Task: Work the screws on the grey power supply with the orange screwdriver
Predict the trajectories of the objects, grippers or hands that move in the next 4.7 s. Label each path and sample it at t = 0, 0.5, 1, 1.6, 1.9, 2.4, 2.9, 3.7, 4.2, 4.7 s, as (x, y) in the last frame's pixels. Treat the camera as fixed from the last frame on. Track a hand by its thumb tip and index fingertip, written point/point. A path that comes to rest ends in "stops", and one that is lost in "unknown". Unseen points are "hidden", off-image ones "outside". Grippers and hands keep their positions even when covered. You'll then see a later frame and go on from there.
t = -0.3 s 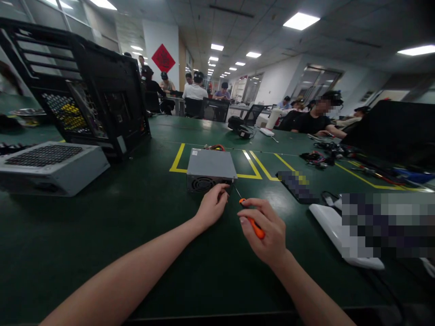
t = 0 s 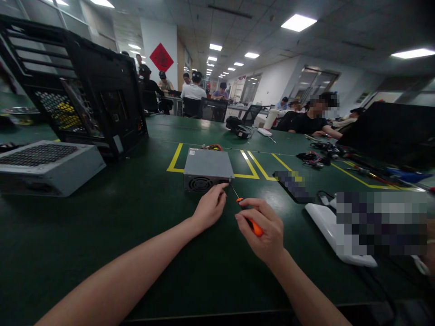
grey power supply with coloured wires: (209, 169) (209, 169) (209, 169) (209, 169) (209, 169) (209, 169) (209, 169) (208, 171) (118, 199) outside
orange and black screwdriver: (248, 215) (250, 212) (250, 212) (250, 213) (253, 213) (257, 211) (266, 200) (194, 181) (163, 173) (30, 205)
left hand: (224, 195)/(229, 185) (225, 195)/(230, 185) (225, 197)/(231, 186) (226, 195)/(231, 185) (227, 193)/(231, 185) (227, 193)/(231, 185) (224, 192)/(228, 188) (203, 199)/(206, 190) (82, 248)/(76, 226) outside
right hand: (240, 217)/(241, 215) (243, 216)/(245, 210) (242, 216)/(243, 214) (244, 216)/(242, 219) (247, 214)/(242, 218) (252, 214)/(247, 218) (262, 198)/(254, 196) (224, 154)/(222, 155) (155, 172)/(161, 164) (2, 204)/(21, 172)

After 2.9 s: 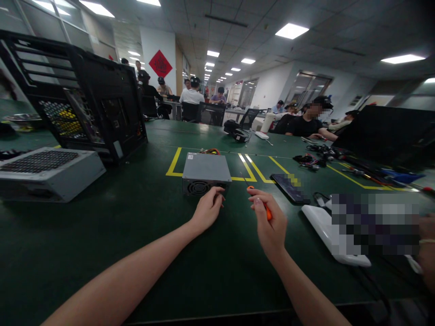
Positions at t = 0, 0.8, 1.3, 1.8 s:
grey power supply with coloured wires: (207, 173) (206, 175) (120, 204) outside
orange and black screwdriver: (261, 203) (192, 186) (162, 178) (36, 211)
left hand: (221, 196)/(226, 191) (201, 203)/(204, 194) (84, 252)/(79, 231) outside
right hand: (257, 201)/(250, 199) (222, 159)/(219, 159) (154, 177)/(161, 169) (11, 210)/(29, 180)

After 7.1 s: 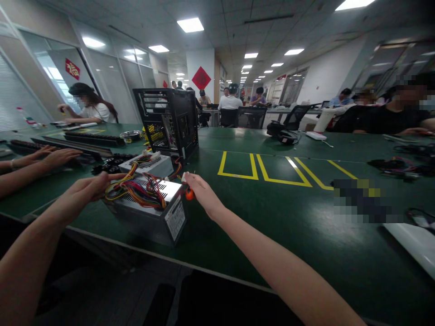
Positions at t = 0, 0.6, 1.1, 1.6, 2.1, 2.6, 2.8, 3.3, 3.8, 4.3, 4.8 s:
grey power supply with coloured wires: (150, 210) (146, 210) (147, 211) (155, 210) (220, 207) (259, 208) (258, 208) (256, 183) (255, 183) (256, 176) (256, 176)
orange and black screwdriver: (189, 191) (172, 178) (197, 199) (198, 214) (254, 225) (294, 244) (293, 244) (292, 220) (290, 201) (290, 188) (283, 193)
left hand: (109, 174)/(124, 177) (127, 176)/(131, 174) unknown
right hand: (187, 174)/(181, 177) (167, 186)/(153, 175) (176, 221)/(189, 186) (180, 241)/(194, 199) (248, 229)/(245, 206) (294, 233)/(290, 211) (294, 230)/(285, 213) (286, 192)/(277, 188) (282, 181)/(276, 193) (290, 173)/(282, 178) (283, 182)/(276, 181)

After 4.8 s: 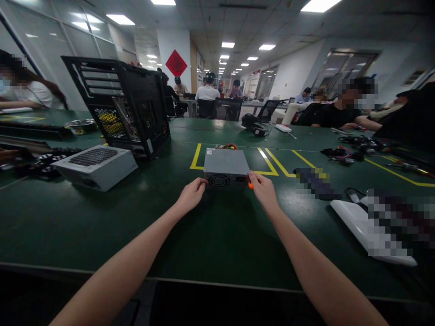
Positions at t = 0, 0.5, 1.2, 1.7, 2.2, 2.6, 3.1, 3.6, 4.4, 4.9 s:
orange and black screwdriver: (251, 185) (250, 184) (253, 176) (285, 174) (248, 184) (241, 186) (242, 189) (240, 196) (229, 200) (235, 199)
left hand: (204, 184)/(208, 183) (211, 187)/(216, 188) (206, 184)/(212, 181) (207, 195)/(214, 194) (210, 198)/(212, 197) (208, 198)/(210, 198) (211, 194)/(212, 192) (210, 200)/(217, 194) (209, 199)/(217, 191) (212, 199)/(220, 184)
right hand: (250, 173)/(246, 172) (248, 173)/(245, 171) (246, 175)/(252, 166) (287, 169)/(285, 164) (242, 186)/(250, 170) (237, 189)/(243, 167) (236, 196)/(250, 173) (232, 202)/(249, 187) (226, 207)/(235, 197) (229, 204)/(234, 193)

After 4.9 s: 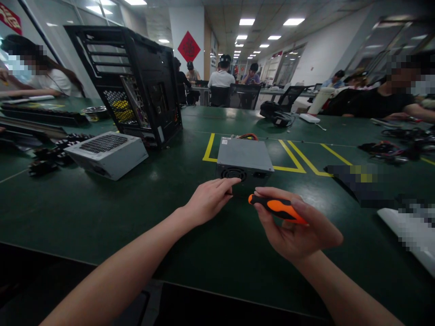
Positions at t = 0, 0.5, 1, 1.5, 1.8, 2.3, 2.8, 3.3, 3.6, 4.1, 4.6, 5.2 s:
orange and black screwdriver: (270, 204) (272, 204) (266, 202) (253, 197) (254, 197) (260, 195) (262, 195) (263, 195) (263, 195) (267, 198) (269, 198) (274, 198)
left hand: (230, 197)/(241, 180) (230, 197)/(243, 180) (229, 196)/(242, 181) (230, 206)/(241, 195) (230, 206)/(239, 198) (229, 204)/(236, 202) (232, 206)/(235, 204) (231, 202)/(233, 201) (231, 203)/(233, 201) (232, 201)/(232, 199) (232, 201)/(232, 199) (231, 197)/(231, 193)
right hand: (257, 208)/(272, 198) (258, 209)/(298, 202) (258, 209)/(265, 191) (251, 206)/(261, 179) (251, 204)/(262, 177) (257, 201)/(270, 175) (258, 201)/(273, 175) (259, 201)/(276, 176) (258, 201)/(276, 177) (259, 201)/(276, 182) (258, 201)/(277, 184) (263, 199)/(276, 185)

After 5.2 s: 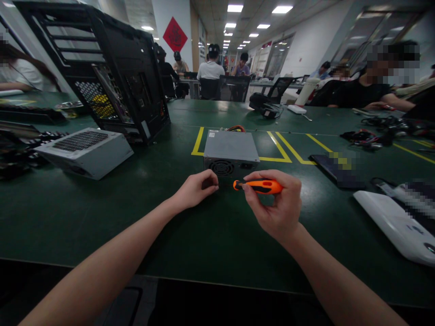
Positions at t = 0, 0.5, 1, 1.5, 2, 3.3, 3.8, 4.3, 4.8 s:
orange and black screwdriver: (254, 187) (254, 185) (255, 186) (254, 186) (251, 188) (243, 186) (243, 187) (237, 188) (221, 196)
left hand: (218, 189)/(218, 185) (215, 182)/(217, 176) (215, 186)/(217, 176) (218, 187)/(217, 184) (216, 187)/(218, 185) (206, 174)/(207, 164) (205, 171)/(206, 164) (202, 167)/(203, 160) (200, 159)/(199, 153)
right hand: (245, 189)/(255, 174) (244, 188)/(250, 177) (246, 188)/(250, 178) (245, 190)/(250, 178) (241, 192)/(247, 180) (238, 191)/(246, 180) (238, 192)/(245, 181) (233, 194)/(241, 186) (218, 201)/(222, 198)

